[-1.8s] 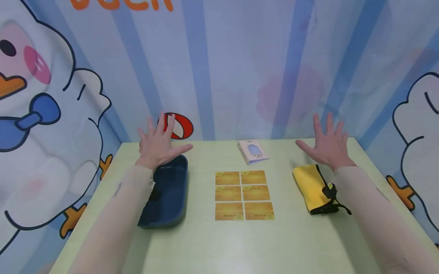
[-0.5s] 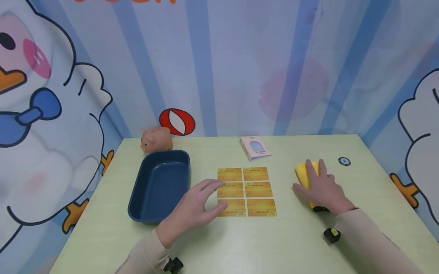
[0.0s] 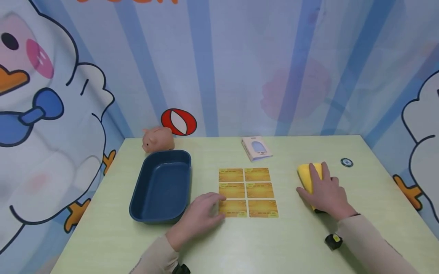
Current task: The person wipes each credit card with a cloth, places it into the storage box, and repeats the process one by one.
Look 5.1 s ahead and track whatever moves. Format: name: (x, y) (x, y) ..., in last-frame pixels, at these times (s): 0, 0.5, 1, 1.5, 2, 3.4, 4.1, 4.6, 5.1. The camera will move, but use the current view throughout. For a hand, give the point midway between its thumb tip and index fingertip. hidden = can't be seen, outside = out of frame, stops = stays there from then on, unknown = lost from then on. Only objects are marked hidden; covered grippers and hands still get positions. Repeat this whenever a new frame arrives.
yellow cloth with black trim: (313, 184) (312, 185) (313, 186) (314, 186) (313, 185) (315, 180) (285, 168) (257, 174) (247, 178)
gold credit card: (233, 209) (233, 209) (233, 209) (233, 210) (233, 211) (233, 196) (240, 184) (246, 183) hidden
left hand: (225, 202) (226, 202) (226, 202) (227, 202) (226, 205) (227, 191) (231, 178) (239, 176) (241, 174)
right hand: (298, 173) (301, 174) (301, 174) (301, 175) (300, 174) (302, 168) (272, 159) (250, 169) (241, 177)

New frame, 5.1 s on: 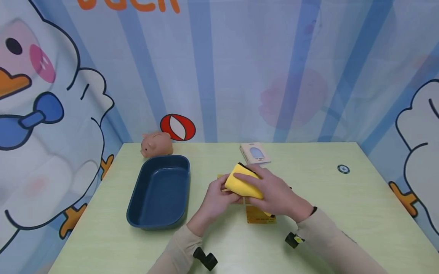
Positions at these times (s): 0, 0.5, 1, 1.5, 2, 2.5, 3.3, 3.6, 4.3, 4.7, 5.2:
yellow cloth with black trim: (246, 184) (243, 184) (245, 184) (251, 181) (258, 180) (264, 178) (278, 174) (280, 172) (278, 170) (276, 169) (274, 168)
left hand: (239, 180) (238, 178) (237, 178) (235, 177) (232, 176) (231, 175) (231, 176) (232, 179) (232, 177) stops
right hand: (240, 182) (232, 183) (236, 182) (241, 181) (248, 178) (254, 176) (265, 170) (267, 167) (266, 165) stops

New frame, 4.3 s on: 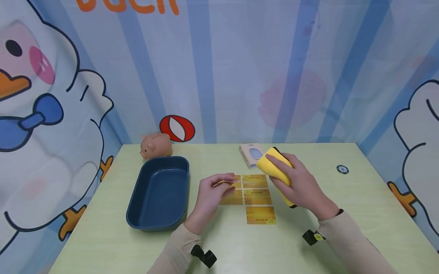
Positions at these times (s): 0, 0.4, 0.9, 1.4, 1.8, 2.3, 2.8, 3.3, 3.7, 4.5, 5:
yellow cloth with black trim: (277, 170) (275, 169) (274, 169) (266, 171) (253, 172) (243, 177) (240, 179) (240, 181) (242, 180) (246, 177) (252, 176)
left hand: (232, 177) (233, 177) (234, 176) (232, 173) (234, 173) (237, 173) (235, 174) (234, 176) (234, 173) (231, 172) (228, 169)
right hand: (265, 166) (263, 165) (262, 165) (255, 165) (244, 170) (233, 176) (229, 179) (231, 180) (233, 179) (237, 177) (242, 175)

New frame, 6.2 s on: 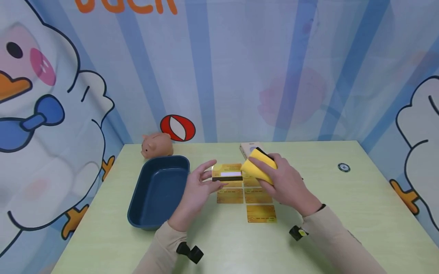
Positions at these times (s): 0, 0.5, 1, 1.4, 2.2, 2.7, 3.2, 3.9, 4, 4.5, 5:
yellow cloth with black trim: (261, 169) (264, 169) (264, 170) (266, 170) (267, 170) (268, 171) (268, 171) (270, 172) (270, 172) stops
gold credit card: (227, 173) (208, 166) (179, 161) (167, 165) (179, 172) (178, 174) (178, 176) stops
left hand: (218, 168) (200, 161) (174, 156) (164, 161) (175, 167) (174, 168) (174, 168) (175, 166) (176, 163) (189, 155) (223, 176)
right hand: (251, 167) (253, 168) (254, 169) (255, 170) (257, 170) (257, 171) (257, 171) (258, 171) (258, 171) (260, 170) (262, 168)

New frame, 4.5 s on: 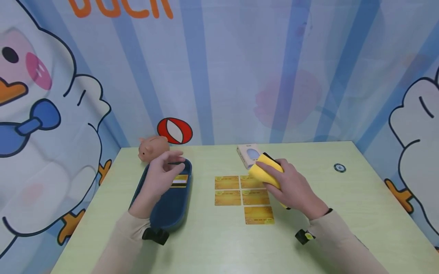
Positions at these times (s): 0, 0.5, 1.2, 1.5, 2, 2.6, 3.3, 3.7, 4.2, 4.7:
left hand: (186, 157) (221, 178) (223, 189) (223, 191) stops

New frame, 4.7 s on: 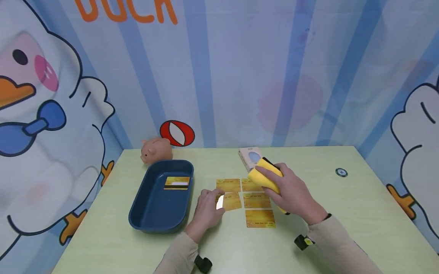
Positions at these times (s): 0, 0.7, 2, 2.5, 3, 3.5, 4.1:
yellow cloth with black trim: (268, 178) (268, 178) (253, 180) (245, 186) (242, 187) (241, 186) (247, 182)
gold credit card: (228, 202) (226, 201) (238, 193) hidden hidden hidden (235, 182)
left hand: (224, 196) (221, 195) (230, 185) (235, 182) (236, 181) (236, 181) (230, 176)
right hand: (256, 176) (256, 176) (242, 179) (237, 185) (232, 187) (232, 186) (238, 182)

